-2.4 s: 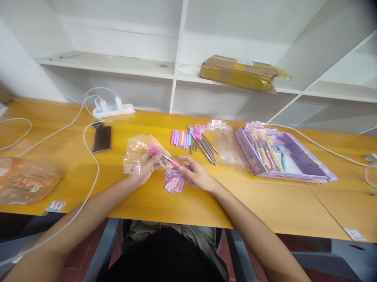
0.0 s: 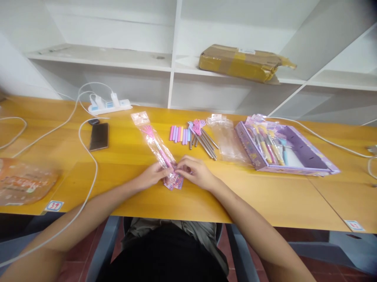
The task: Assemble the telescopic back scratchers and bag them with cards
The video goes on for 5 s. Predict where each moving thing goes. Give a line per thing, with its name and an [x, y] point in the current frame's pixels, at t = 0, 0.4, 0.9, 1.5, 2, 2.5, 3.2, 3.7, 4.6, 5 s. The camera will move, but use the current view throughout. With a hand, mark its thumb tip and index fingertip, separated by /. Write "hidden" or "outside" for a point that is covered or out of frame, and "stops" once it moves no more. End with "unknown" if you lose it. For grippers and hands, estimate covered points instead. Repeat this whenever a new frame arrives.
pink telescopic back scratcher: [160, 149] [159, 150] [160, 150] [164, 153] [181, 182] [174, 210] [173, 214] stops
clear plastic bag: [156, 145] [155, 145] [156, 146] [162, 148] [179, 188] [173, 213] stops
small purple printed card: hidden hidden hidden hidden hidden hidden [191, 175] [191, 169] [189, 164] [177, 159]
left hand: [174, 170]/[176, 172] [175, 176]/[178, 172] [176, 176]/[178, 175] [175, 179]/[176, 179] [176, 185]/[174, 189] [172, 171]/[175, 162] [173, 170]/[172, 167] [171, 166]/[169, 161] [173, 174]/[175, 166] [166, 164]/[174, 163]
right hand: [176, 172]/[177, 171] [176, 172]/[176, 163] [174, 173]/[183, 176] [177, 169]/[182, 174] [181, 166]/[183, 172] [179, 197]/[178, 198] [191, 180]/[194, 170] [192, 180]/[194, 171] [190, 164]/[196, 162] [182, 162]/[185, 159]

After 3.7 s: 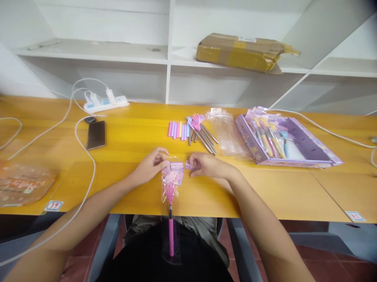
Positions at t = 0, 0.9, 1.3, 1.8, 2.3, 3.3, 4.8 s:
pink telescopic back scratcher: [171, 212] [171, 212] [172, 212] [173, 212] [173, 212] [173, 212] [178, 167]
clear plastic bag: [171, 212] [171, 212] [171, 212] [172, 212] [172, 212] [172, 212] [173, 164]
small purple printed card: [190, 165] [188, 160] [175, 155] [175, 163] [175, 170] [174, 170] [150, 141]
left hand: [169, 162]/[167, 157] [171, 171]/[174, 162] [164, 161]/[172, 159] [164, 160]/[174, 158] [166, 163]/[176, 159] [173, 174]/[176, 171] [158, 147]/[153, 141]
right hand: [191, 176]/[193, 167] [188, 160]/[195, 158] [180, 159]/[184, 155] [182, 160]/[176, 160] [180, 161]/[176, 153] [175, 175]/[183, 171] [182, 180]/[181, 176]

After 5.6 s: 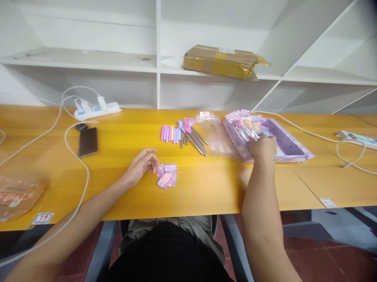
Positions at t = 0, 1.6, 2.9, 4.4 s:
pink handle grip: hidden [161, 132] [163, 157] [162, 159]
telescopic metal rod with pink claw: hidden [197, 136] [193, 148] [193, 152]
left hand: [153, 153]/[156, 153] [163, 136]/[162, 133] [160, 159]/[165, 157] [161, 161]/[168, 158]
right hand: [251, 138]/[259, 134] [194, 145]/[197, 147] [198, 139]/[194, 146] [196, 143]/[191, 150]

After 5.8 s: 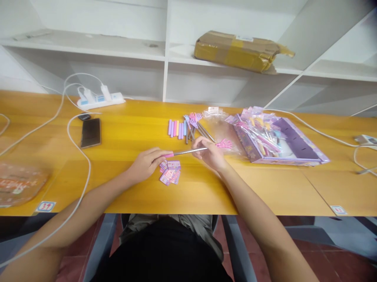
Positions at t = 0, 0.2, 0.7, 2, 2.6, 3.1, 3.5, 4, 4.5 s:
pink handle grip: [166, 155] [165, 155] [165, 155] [167, 159] [168, 161] [169, 163] [169, 164] [170, 164] [160, 160]
telescopic metal rod with pink claw: [199, 150] [198, 150] [197, 150] [194, 154] [192, 157] [191, 159] [190, 160] [190, 160] [184, 157]
left hand: [164, 158]/[172, 155] [165, 158]/[172, 154] [164, 158]/[172, 155] [167, 160]/[173, 157] [170, 163]/[175, 159] [171, 164]/[176, 161] [172, 165]/[173, 162] [172, 165]/[173, 162] [162, 161]/[164, 163]
right hand: [202, 140]/[195, 147] [201, 140]/[195, 148] [200, 141]/[194, 149] [194, 145]/[188, 152] [188, 149]/[182, 156] [186, 151]/[179, 157] [185, 151]/[179, 157] [186, 152]/[178, 158] [198, 160]/[196, 145]

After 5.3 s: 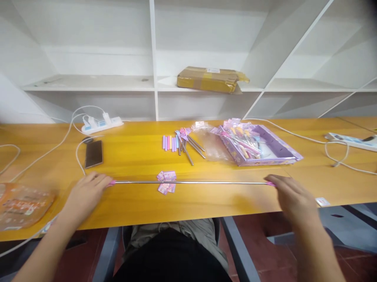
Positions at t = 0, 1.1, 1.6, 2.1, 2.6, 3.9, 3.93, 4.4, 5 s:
pink handle grip: [110, 183] [116, 188] [164, 198] [166, 198] [166, 198] [126, 191] [125, 191] [129, 195] [160, 195]
telescopic metal rod with pink claw: [194, 183] [199, 182] [183, 193] [186, 195] [186, 195] [206, 190] [205, 189] [206, 188] [182, 189]
left hand: [111, 185]/[115, 187] [107, 191]/[112, 186] [162, 201]/[167, 196] [160, 202]/[167, 200] [163, 202]/[166, 199] [119, 194]/[119, 191] [119, 194]/[119, 191] [120, 196]/[121, 194] [156, 198]/[156, 196]
right hand: [274, 186]/[259, 181] [271, 185]/[269, 178] [200, 192]/[192, 187] [197, 195]/[192, 191] [199, 195]/[193, 192] [275, 187]/[273, 196] [275, 187]/[273, 197] [272, 182]/[269, 187] [196, 191]/[194, 186]

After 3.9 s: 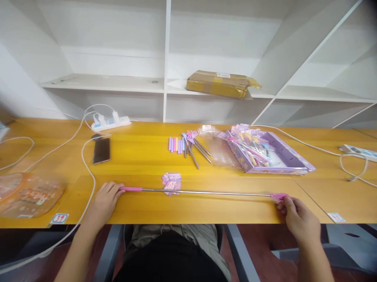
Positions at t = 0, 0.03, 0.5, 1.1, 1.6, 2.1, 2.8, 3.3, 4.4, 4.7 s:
pink handle grip: [131, 189] [131, 189] [134, 193] [165, 196] [164, 197] [165, 197] [129, 189] [134, 195] [162, 161] [166, 167]
telescopic metal rod with pink claw: [211, 193] [211, 193] [211, 192] [187, 191] [186, 197] [188, 197] [202, 191] [211, 195] [174, 150] [183, 158]
left hand: [124, 191]/[124, 188] [124, 191]/[124, 188] [125, 194]/[126, 192] [160, 198]/[160, 196] [161, 199]/[158, 201] [161, 197]/[158, 200] [125, 190]/[124, 188] [128, 196]/[126, 197] [163, 162]/[165, 162] [168, 168]/[170, 166]
right hand: [284, 196]/[281, 206] [284, 196]/[281, 206] [281, 191]/[277, 196] [201, 194]/[199, 189] [202, 194]/[203, 204] [202, 193]/[205, 204] [271, 191]/[271, 198] [286, 191]/[282, 197] [219, 145]/[219, 145] [214, 153]/[223, 149]

